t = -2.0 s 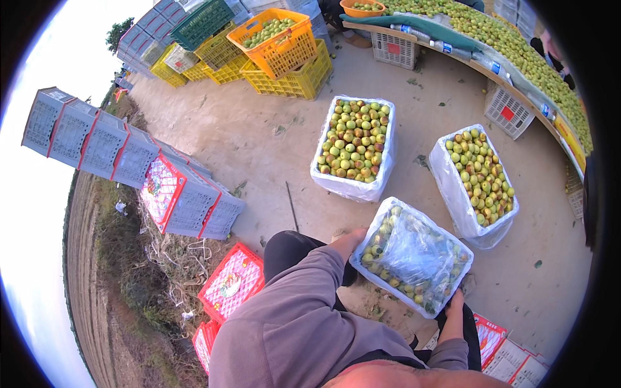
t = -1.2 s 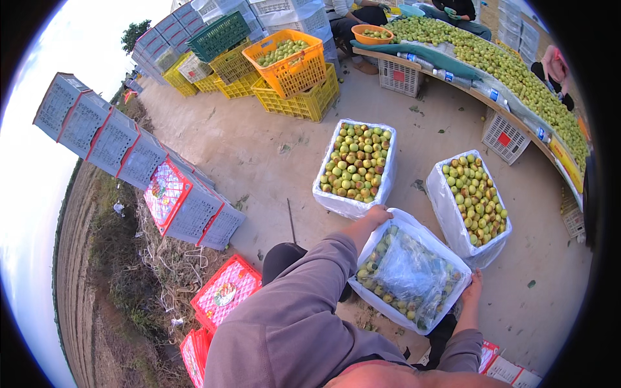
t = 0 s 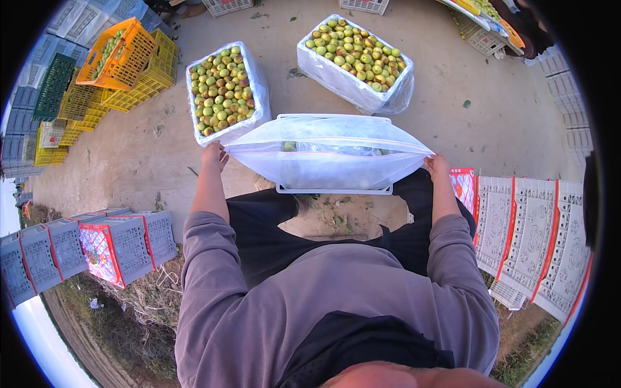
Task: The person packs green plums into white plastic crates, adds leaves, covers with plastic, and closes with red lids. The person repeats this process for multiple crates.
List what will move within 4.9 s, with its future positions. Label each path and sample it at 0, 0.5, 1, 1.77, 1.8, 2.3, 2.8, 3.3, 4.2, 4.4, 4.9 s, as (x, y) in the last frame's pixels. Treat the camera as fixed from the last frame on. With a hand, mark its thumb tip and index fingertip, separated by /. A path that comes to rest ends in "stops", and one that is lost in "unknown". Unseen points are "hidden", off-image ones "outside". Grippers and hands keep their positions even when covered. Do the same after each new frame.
white crate liner: (330, 151) (333, 150) (333, 150) (346, 154) (346, 155) (346, 154) (325, 153) (325, 156) (325, 156) (325, 156) hidden
red lattice lid with fruit label: (208, 286) (208, 286) (208, 286) (208, 286) (208, 286) (208, 286) (208, 286) (207, 286) (136, 277) (138, 211) (333, 153)
left hand: (221, 144)/(219, 142) (321, 170)/(322, 156) (320, 155)/(315, 150) (298, 149)/(292, 143) (314, 154)/(306, 144) (350, 176)/(337, 149) (349, 152)/(341, 140) (224, 266)/(208, 264) (165, 275)/(152, 273) (196, 218)/(176, 205) (322, 193)/(332, 179)
right hand: (431, 152)/(431, 151) (367, 171)/(361, 157) (360, 151)/(356, 133) (333, 175)/(328, 153) (333, 175)/(329, 153) (412, 171)/(416, 174) (348, 179)/(342, 152) (351, 178)/(342, 151) (354, 154)/(350, 132) (361, 147)/(356, 134) (350, 239)/(341, 221)

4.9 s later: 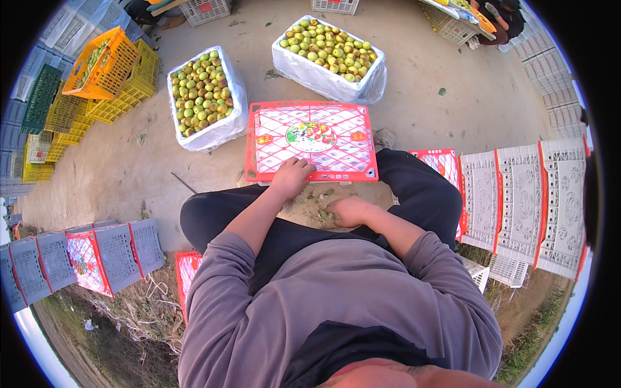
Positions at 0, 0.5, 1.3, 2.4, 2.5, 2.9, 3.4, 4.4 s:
left hand: (305, 182)/(313, 168) (292, 145)/(293, 129) (270, 119)/(268, 118) (243, 129)/(241, 131) (244, 129)/(241, 131) (290, 109)/(289, 102) (334, 114)/(326, 116) (334, 125)/(332, 107)
right hand: (338, 226)/(327, 210) (332, 136)/(328, 120) (329, 116)/(336, 115) (347, 108)/(351, 107) (358, 116)/(360, 120) (361, 119)/(360, 126) (361, 119)/(359, 126) (365, 150)/(364, 163)

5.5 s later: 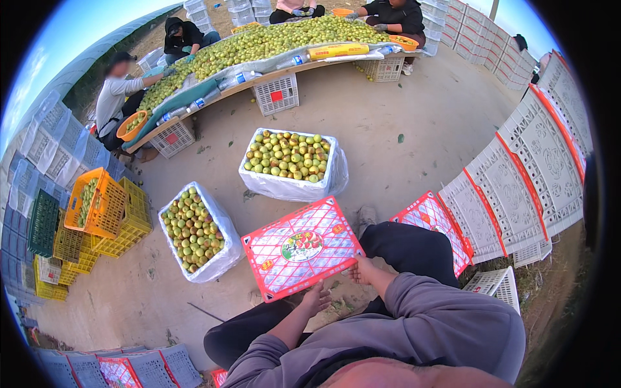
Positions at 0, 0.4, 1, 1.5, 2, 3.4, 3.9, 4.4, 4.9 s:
red lattice lid with fruit label: (302, 247) (305, 246) (302, 239) (307, 247) (306, 246) (305, 247) (308, 251) (308, 253) (311, 261)
left hand: (320, 279)/(324, 285) (309, 274)/(316, 283) (311, 271)/(315, 278) (318, 280)/(320, 284) (282, 291)/(290, 296) (259, 278)/(264, 287) (264, 282)/(271, 288) (272, 238)/(264, 233) (304, 218)/(301, 222)
right hand: (353, 254)/(350, 268) (348, 261)/(349, 268) (345, 256)/(348, 260) (350, 264)/(352, 271) (298, 284)/(298, 294) (328, 276)/(329, 281) (324, 293)/(330, 299) (302, 215)/(308, 211) (302, 216)/(311, 218)

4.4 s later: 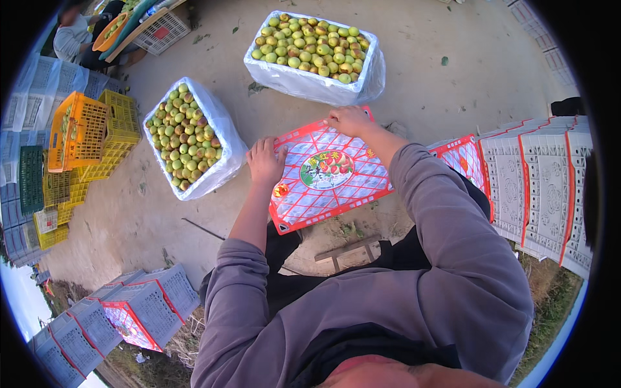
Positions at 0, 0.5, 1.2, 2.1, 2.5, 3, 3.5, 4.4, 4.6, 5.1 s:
white plastic crate of plums: (327, 175) (327, 175) (322, 171) (468, 140) (498, 196) (479, 210) (475, 214) (474, 216) (476, 204) (476, 204)
red lattice lid with fruit label: (326, 170) (327, 173) (323, 169) (444, 107) (509, 192) (495, 211) (493, 217) (489, 218) (495, 212) (495, 212)
left hand: (284, 147)/(274, 140) (325, 125)/(320, 128) (260, 187)/(264, 191) (283, 36)/(299, 46) (485, 90)/(457, 88) (468, 144)/(462, 146) (469, 147)/(459, 149) (464, 149)/(453, 151) (420, 167)/(414, 163) (230, 136)/(229, 140)
right hand: (324, 122)/(331, 116) (323, 122)/(332, 125) (367, 141)/(373, 147) (519, 121)/(499, 120) (518, 245)/(513, 236) (492, 259)/(487, 251) (491, 267)/(486, 259) (490, 266)/(484, 257) (505, 262)/(507, 259) (357, 104)/(358, 105)

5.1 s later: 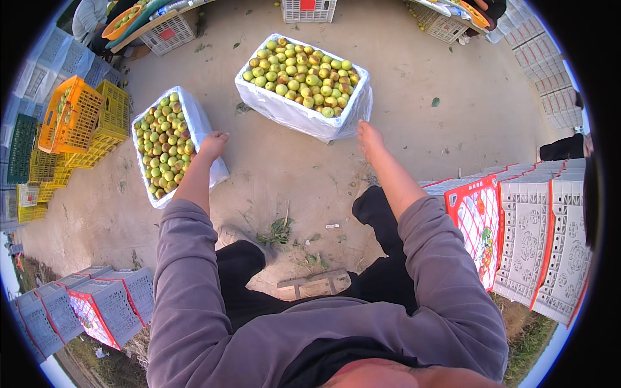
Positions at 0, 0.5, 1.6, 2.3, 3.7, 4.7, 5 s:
white plastic crate of plums: (303, 82) (302, 86) (314, 168) (318, 153) stops
leafy green sprig: hidden hidden hidden hidden (453, 271) (478, 308) (495, 321)
clear plastic liner bag: (306, 92) (303, 94) (315, 174) (320, 155) stops
left hand: (226, 135)/(224, 139) (238, 78)/(239, 81) (244, 201)/(243, 196) (244, 181)/(236, 178) (277, 179)/(264, 181) (214, 183)/(208, 189) (217, 183)/(214, 195)
right hand: (357, 121)/(357, 123) (346, 121)/(342, 124) (358, 184)/(366, 172) (468, 289)/(473, 291) (448, 280)/(457, 279) (473, 307)/(470, 308) (499, 332)/(497, 332)

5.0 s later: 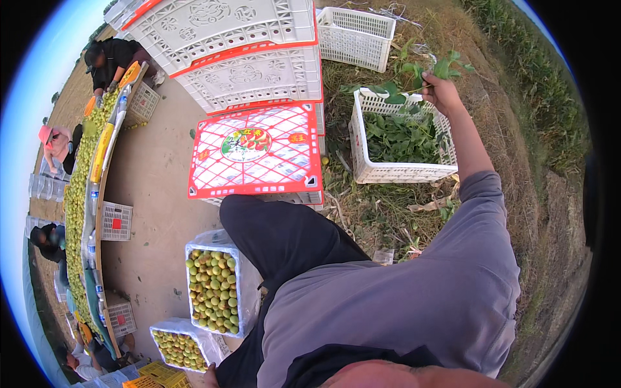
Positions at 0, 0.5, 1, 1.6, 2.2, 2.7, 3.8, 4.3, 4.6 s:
leafy green sprig: (417, 81) (168, 236) (197, 294) (207, 300) (217, 298) (215, 310) stops
clear plastic liner bag: (224, 284) (224, 284) (224, 284) (224, 284) (224, 284) (224, 284) (223, 300) stops
left hand: (212, 360)/(223, 364) (221, 372)/(232, 374) (237, 378)/(243, 379) (214, 313)/(202, 316) (213, 305)/(199, 299) (224, 331)/(213, 327) (212, 341)/(212, 340) (235, 373)/(235, 372) (217, 345)/(208, 342)
right hand: (423, 73)/(423, 77) (162, 189)/(174, 200) (193, 282)/(195, 284) (222, 297)/(224, 297) (232, 318)/(237, 317) (215, 291)/(216, 291) (209, 242)/(212, 244) (217, 222)/(215, 217) (211, 216)/(211, 211)

